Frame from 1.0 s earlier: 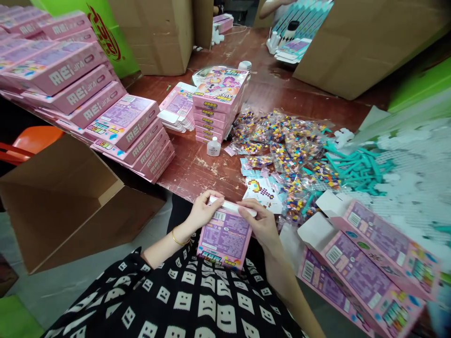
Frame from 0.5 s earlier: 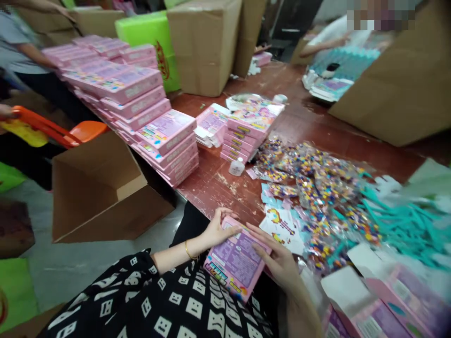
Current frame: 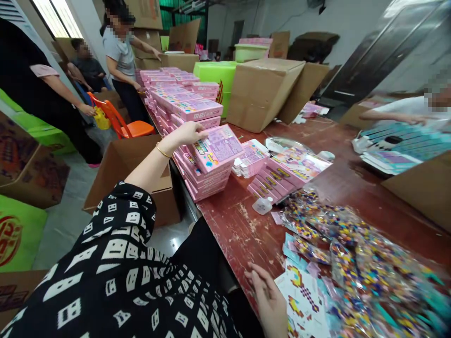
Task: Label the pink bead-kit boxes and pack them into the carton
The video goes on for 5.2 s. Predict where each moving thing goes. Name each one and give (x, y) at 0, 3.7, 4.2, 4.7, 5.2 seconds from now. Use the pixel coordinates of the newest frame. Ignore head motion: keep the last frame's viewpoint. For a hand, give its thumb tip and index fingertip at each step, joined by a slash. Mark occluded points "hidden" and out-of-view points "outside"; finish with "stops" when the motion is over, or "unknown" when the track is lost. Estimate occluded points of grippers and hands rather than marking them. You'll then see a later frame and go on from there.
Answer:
pink bead-kit box: (215, 148) (308, 153) stops
pink bead-kit box: hidden hidden (276, 275) (253, 263) (250, 260)
printed pattern card: hidden hidden (326, 292) (314, 284) (345, 319)
left hand: (214, 138)/(212, 135) (296, 329)/(310, 324) (272, 251)/(261, 251) (261, 241)/(253, 238) (264, 239)/(255, 232)

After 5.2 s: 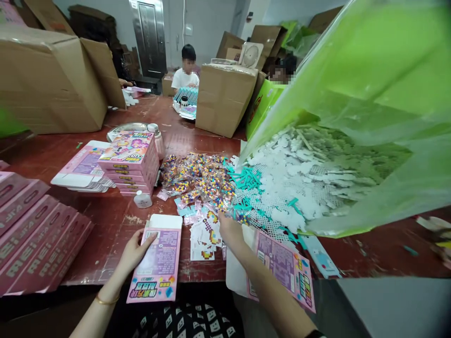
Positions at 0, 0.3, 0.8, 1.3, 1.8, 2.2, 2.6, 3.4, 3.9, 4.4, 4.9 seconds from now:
printed pattern card: (214, 222) (267, 203) (265, 202) (265, 205) (225, 198) (192, 218) (171, 215) (175, 225) (185, 220) (203, 219) (223, 216)
white plastic pegboard: hidden hidden hidden (267, 219) (217, 218) (188, 243) (171, 240) (174, 256) (187, 240) (187, 233) (211, 220)
teal plastic tool: hidden hidden hidden hidden hidden hidden hidden (180, 240) (188, 227) (201, 227) (215, 222)
left hand: (155, 232)/(151, 231) (151, 233)/(145, 227) (149, 239)/(140, 227) (156, 247)/(147, 233) (199, 239)/(193, 217) (193, 229)/(191, 224) (177, 225)/(175, 221) (176, 231)/(180, 227) (191, 223)/(188, 218) (180, 202)/(175, 198) (166, 190)/(164, 192)
right hand: (222, 220)/(217, 217) (270, 199)/(269, 196) (269, 200)/(266, 194) (269, 207)/(262, 196) (228, 199)/(232, 188) (220, 181)/(221, 180) (234, 169)/(232, 169) (187, 235)/(188, 222) (196, 215)/(200, 208) (207, 219)/(208, 211) (221, 215)/(225, 207)

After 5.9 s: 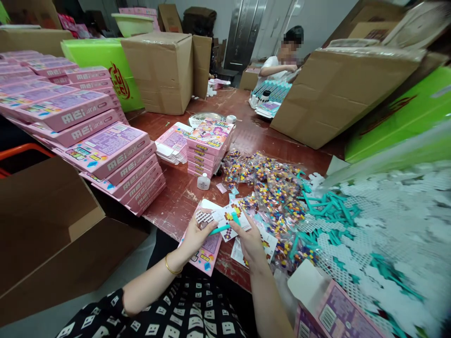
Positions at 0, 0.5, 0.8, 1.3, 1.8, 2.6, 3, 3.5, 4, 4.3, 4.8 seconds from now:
pink bead-kit box: (204, 240) (204, 240) (204, 240) (204, 240) (204, 240) (204, 240) (201, 239) (215, 253) (220, 253) (215, 269) (211, 265)
printed pattern card: (231, 221) (237, 233) (237, 234) (237, 236) (237, 239) (262, 236) (245, 240) (256, 253) (278, 278) (243, 236) (225, 231)
white plastic pegboard: (210, 218) (221, 229) (232, 255) (219, 257) (226, 231) (244, 230) (227, 232) (233, 242) (244, 258) (228, 236) (222, 225)
teal plastic tool: (225, 226) (231, 239) (230, 239) (227, 239) (225, 239) (250, 239) (232, 239) (240, 254) (254, 283) (235, 243) (222, 237)
bag of colored beads: (233, 210) (236, 229) (252, 248) (233, 256) (245, 239) hidden hidden hidden (264, 260) (249, 244) (233, 225)
left hand: (218, 222)/(212, 213) (232, 243)/(227, 238) (228, 259)/(222, 245) (210, 236)/(207, 237) (222, 240)/(224, 238) (247, 244)/(244, 245) (210, 220)/(205, 212) (200, 248)/(215, 231) (204, 251)/(215, 222) (214, 243)/(222, 217) (209, 234)/(213, 212)
right hand: (231, 220)/(238, 210) (244, 252)/(259, 220) (269, 296)/(273, 223) (221, 277)/(236, 245) (227, 245)/(240, 232) (261, 249)/(270, 227) (247, 244)/(252, 234) unknown

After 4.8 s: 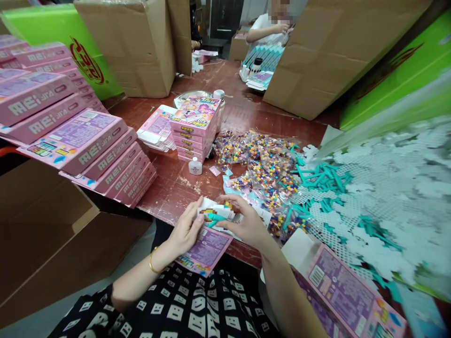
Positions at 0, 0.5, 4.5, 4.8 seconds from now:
pink bead-kit box: (205, 247) (209, 231) (203, 228) (117, 131)
white plastic pegboard: (214, 208) (215, 239) hidden hidden
bag of colored beads: (224, 207) (226, 234) hidden hidden
left hand: (202, 218)/(204, 197) (194, 263)/(192, 219) (160, 222)/(161, 205) (13, 226)/outside
right hand: (215, 223)/(218, 200) (233, 246)/(232, 232) (215, 199)/(214, 195) (120, 103)/(126, 110)

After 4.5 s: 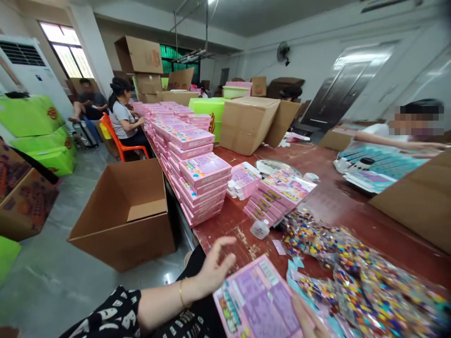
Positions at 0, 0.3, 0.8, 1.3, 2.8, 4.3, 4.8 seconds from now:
pink bead-kit box: (257, 302) (219, 166) (194, 153) (268, 175) stops
bag of colored beads: hidden hidden hidden hidden hidden (276, 268) (290, 289)
left hand: (231, 258)/(233, 243) (171, 197)/(164, 180) (196, 192)/(190, 172) (198, 235)/(192, 213) unknown
right hand: (289, 279)/(286, 274) (247, 159)/(246, 163) (231, 153)/(222, 161) (255, 195)/(241, 210) outside unknown

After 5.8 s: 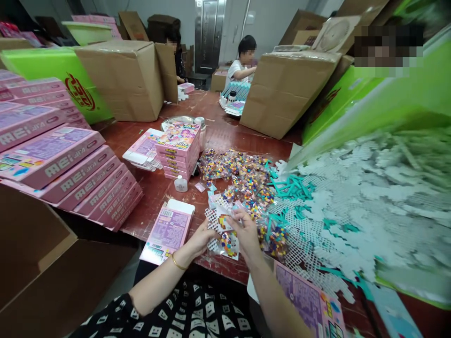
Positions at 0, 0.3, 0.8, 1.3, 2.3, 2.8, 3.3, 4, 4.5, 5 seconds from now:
pink bead-kit box: (168, 235) (168, 235) (168, 235) (168, 235) (168, 235) (168, 235) (168, 235) (171, 242) (168, 239) (188, 280)
bag of colored beads: (225, 240) (225, 238) (218, 237) (207, 232) (185, 258) (184, 252) (183, 247) (188, 227) (194, 237) (205, 255)
printed pattern card: (228, 220) (234, 216) (218, 216) (205, 212) (184, 231) (185, 230) (189, 224) (198, 215) (200, 221) (204, 231)
white plastic pegboard: (215, 222) (215, 218) (210, 231) (200, 230) (187, 218) (187, 219) (191, 214) (204, 212) (204, 214) (202, 217)
teal plastic tool: hidden hidden hidden (279, 181) (191, 232) (197, 227) (189, 233) (191, 222) (196, 228) (203, 238)
left hand: (221, 236)/(222, 219) (221, 233)/(216, 215) (219, 218)/(219, 215) (207, 210)/(207, 209) (191, 245)/(188, 226) (187, 242)/(190, 220) (190, 238)/(194, 218) (174, 221)/(170, 214) (163, 247)/(152, 233) (191, 273)/(181, 249)
right hand: (229, 217)/(235, 220) (230, 216)/(233, 214) (260, 196)/(254, 201) (280, 178)/(278, 182) (181, 226)/(187, 215) (189, 228)/(193, 214) (183, 234)/(193, 212) (195, 214)/(202, 210) unknown

